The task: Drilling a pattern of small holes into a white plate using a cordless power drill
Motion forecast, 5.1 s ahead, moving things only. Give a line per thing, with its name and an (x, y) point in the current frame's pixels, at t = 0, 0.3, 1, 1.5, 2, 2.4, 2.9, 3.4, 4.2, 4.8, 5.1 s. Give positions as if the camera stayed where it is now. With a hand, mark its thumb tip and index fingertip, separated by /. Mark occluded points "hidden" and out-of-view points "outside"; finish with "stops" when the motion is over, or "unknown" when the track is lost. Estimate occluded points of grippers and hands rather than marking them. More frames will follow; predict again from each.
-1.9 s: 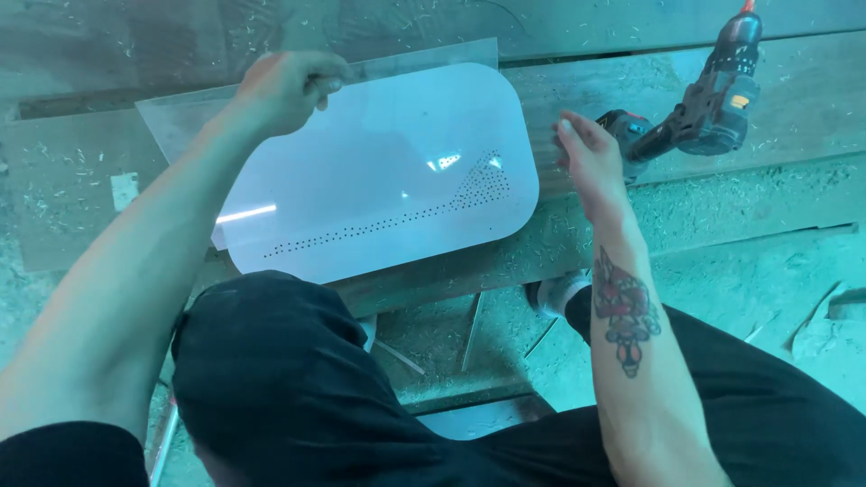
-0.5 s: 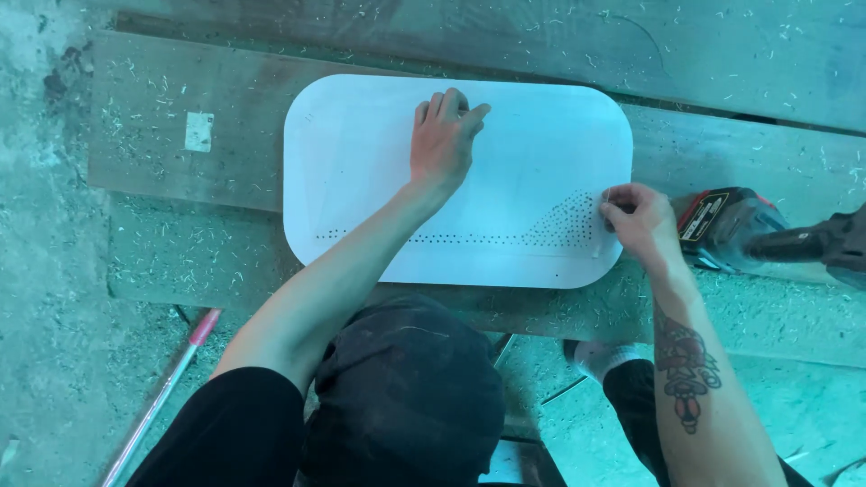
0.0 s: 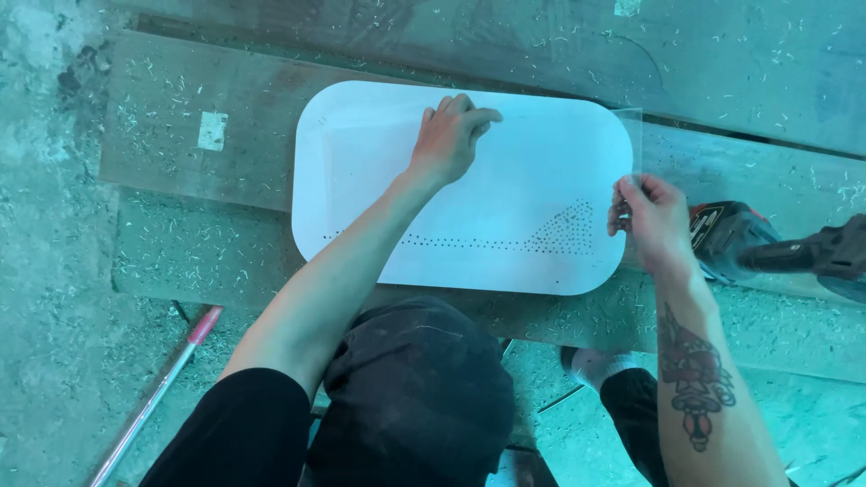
clear plastic template sheet with dot pattern: (476, 187) (470, 190) (467, 191) (445, 190) (440, 190) (444, 184) (443, 184) (450, 182) (454, 181) (462, 187) (460, 188)
left hand: (485, 125)/(497, 125) (483, 128)/(495, 128) (483, 131)/(494, 134) (452, 130)/(457, 108) (467, 241)/(465, 195) (455, 232)/(454, 193) (335, 229)/(284, 207) (353, 215)/(293, 185) (356, 217)/(325, 185) (335, 217)/(325, 191) (360, 141)/(361, 138)
right hand: (627, 176)/(618, 187) (616, 183)/(607, 194) (610, 192)/(601, 200) (592, 197)/(592, 200) (586, 184)/(600, 202) (581, 198)/(604, 210) (582, 247)/(605, 235) (580, 259)/(601, 248) (589, 259)/(609, 249) (595, 265)/(612, 259) (593, 268)/(608, 261)

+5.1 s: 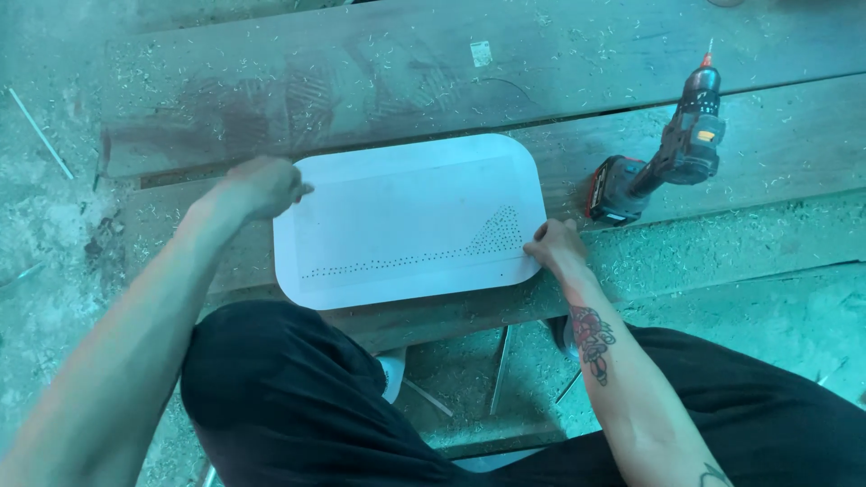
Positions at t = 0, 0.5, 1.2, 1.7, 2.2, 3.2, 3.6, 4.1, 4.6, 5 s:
cordless power drill: (663, 164) (663, 164) (648, 151) (593, 197) (591, 213) (576, 205) (567, 204) stops
left hand: (298, 198)/(300, 198) (458, 226)/(450, 188) (487, 237)/(482, 220) (488, 233)/(491, 217) (488, 236)/(495, 216) stops
right hand: (526, 249)/(537, 240) (541, 224)/(553, 231) (617, 135)/(639, 118) (551, 190)/(564, 204) (541, 211)/(559, 217) (517, 207)/(548, 217) (520, 209)/(555, 210) (517, 194)/(544, 205) (521, 199)/(549, 207) (524, 199)/(548, 207)

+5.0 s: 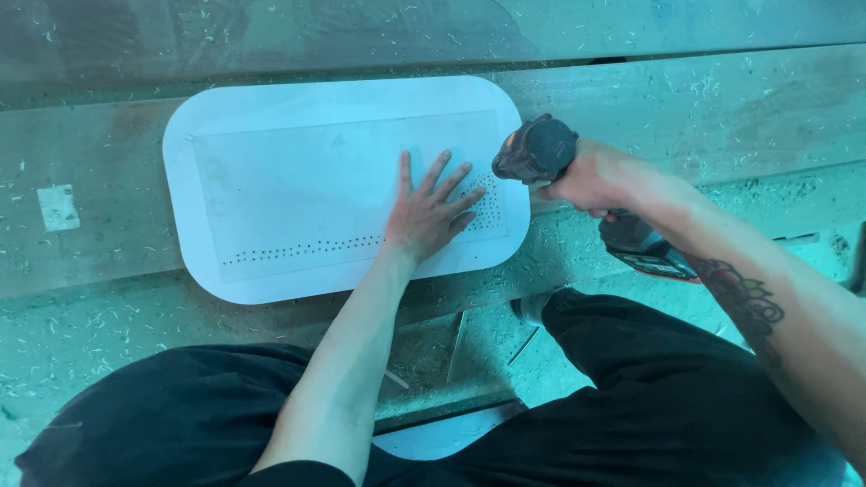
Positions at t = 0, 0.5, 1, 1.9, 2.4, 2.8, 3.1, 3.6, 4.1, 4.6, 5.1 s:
cordless power drill: (576, 180) (591, 170) (586, 176) (586, 177) (587, 177) (587, 179) (585, 180) (627, 156) (591, 176) (564, 200) (539, 218)
left hand: (475, 217)/(483, 192) (476, 217)/(485, 192) (476, 215)/(487, 190) (477, 215)/(486, 190) (477, 216)/(487, 190) (478, 216)/(488, 189) (478, 215)/(489, 189) (489, 214)/(491, 170) (472, 214)/(445, 165) (426, 196)/(435, 175) (425, 195)/(434, 176)
right hand: (538, 184)/(567, 197) (551, 180)/(566, 188) (540, 186)/(566, 197) (541, 190)/(569, 198) (539, 187)/(567, 199) (532, 176)/(559, 196) (523, 183)/(560, 198) (576, 154)/(577, 163) (547, 186)/(578, 209) (516, 207)/(530, 213) (511, 225)/(517, 231)

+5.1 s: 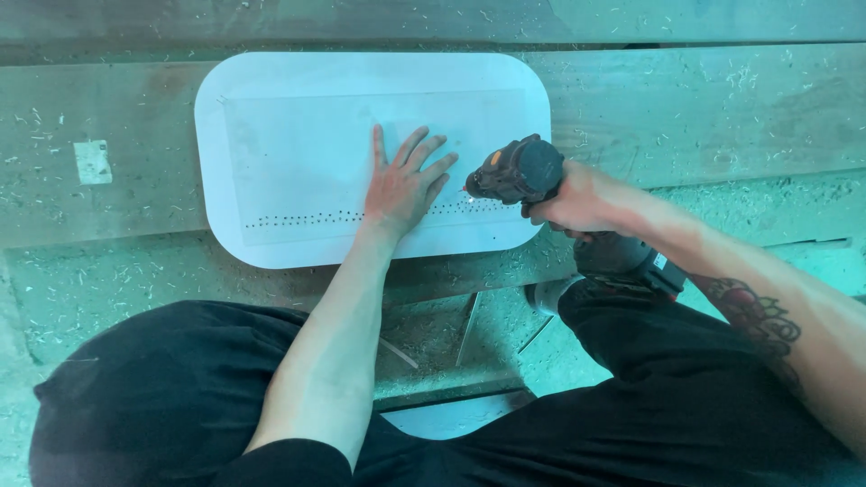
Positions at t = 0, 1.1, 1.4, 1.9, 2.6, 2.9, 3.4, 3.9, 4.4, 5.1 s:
cordless power drill: (563, 202) (565, 207) (564, 207) (563, 207) (545, 208) (545, 202) (547, 203) stops
left hand: (446, 175)/(456, 156) (446, 175)/(457, 156) (446, 175)/(457, 157) (446, 177)/(458, 158) (453, 186)/(463, 161) (452, 184)/(463, 162) (456, 187)/(469, 165) stops
right hand: (533, 207)/(540, 214) (530, 216)/(545, 228) (530, 220)/(552, 232) (530, 210)/(546, 225) (501, 220)/(531, 211) (500, 209)/(536, 204) (502, 211)/(533, 211) (502, 214)/(531, 208) (514, 222)/(530, 206) (505, 233)/(499, 202)

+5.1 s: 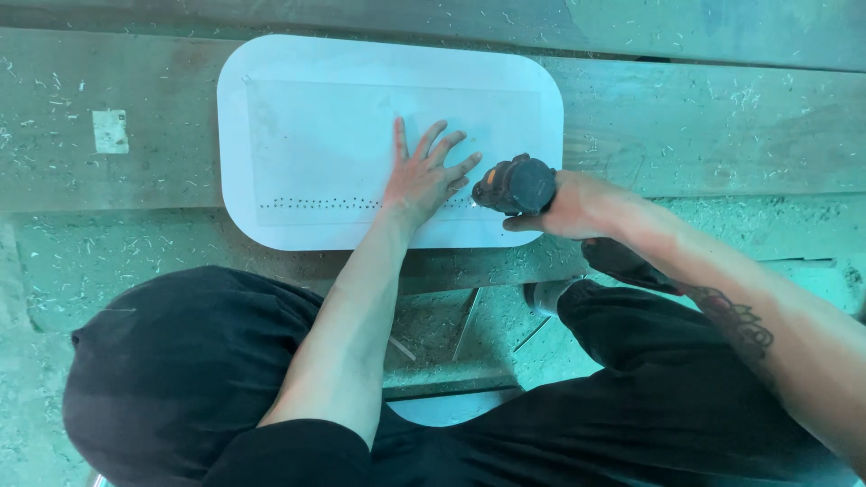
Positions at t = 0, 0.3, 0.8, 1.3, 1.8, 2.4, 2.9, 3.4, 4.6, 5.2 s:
cordless power drill: (560, 207) (561, 208) (584, 191) (590, 194) (572, 200) (563, 208) (554, 196) (556, 195) (557, 196) (563, 195)
right hand: (515, 227)/(510, 196) (527, 217)/(519, 191) (547, 200)/(565, 212) (559, 203)/(559, 211) (541, 212)/(551, 222) (536, 224)/(520, 194) (525, 204)/(548, 216) (527, 206)/(550, 220) (524, 200)/(543, 205) (509, 198)/(544, 209)

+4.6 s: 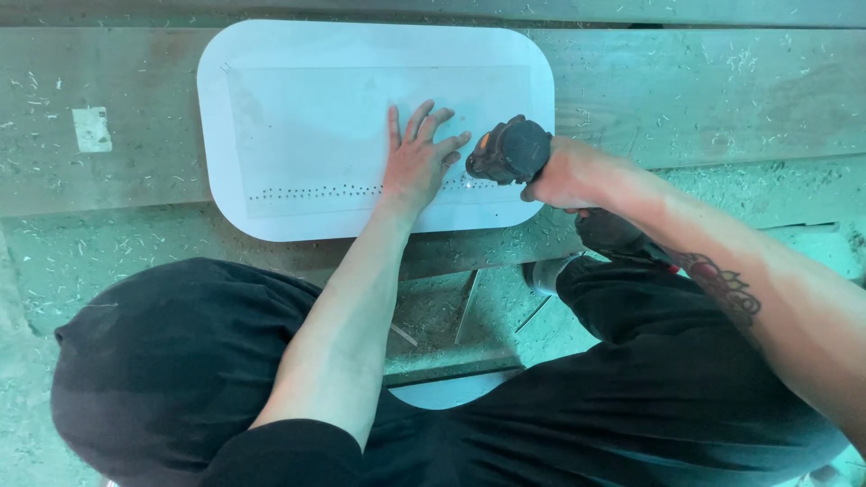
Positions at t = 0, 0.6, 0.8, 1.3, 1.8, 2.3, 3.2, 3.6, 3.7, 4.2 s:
cordless power drill: (552, 177) (558, 175) (556, 171) (574, 169) (603, 160) (572, 173) (566, 178) stops
left hand: (457, 157)/(469, 139) (457, 155)/(470, 137) (458, 155)/(469, 136) (456, 153)/(467, 133) (474, 197)/(468, 130) stops
right hand: (519, 182)/(538, 187) (502, 180)/(538, 191) (508, 159)/(535, 177) (525, 179)/(541, 189) (557, 173)/(580, 184) (539, 184)/(551, 194) (533, 184)/(548, 194) (522, 178)/(545, 190) stops

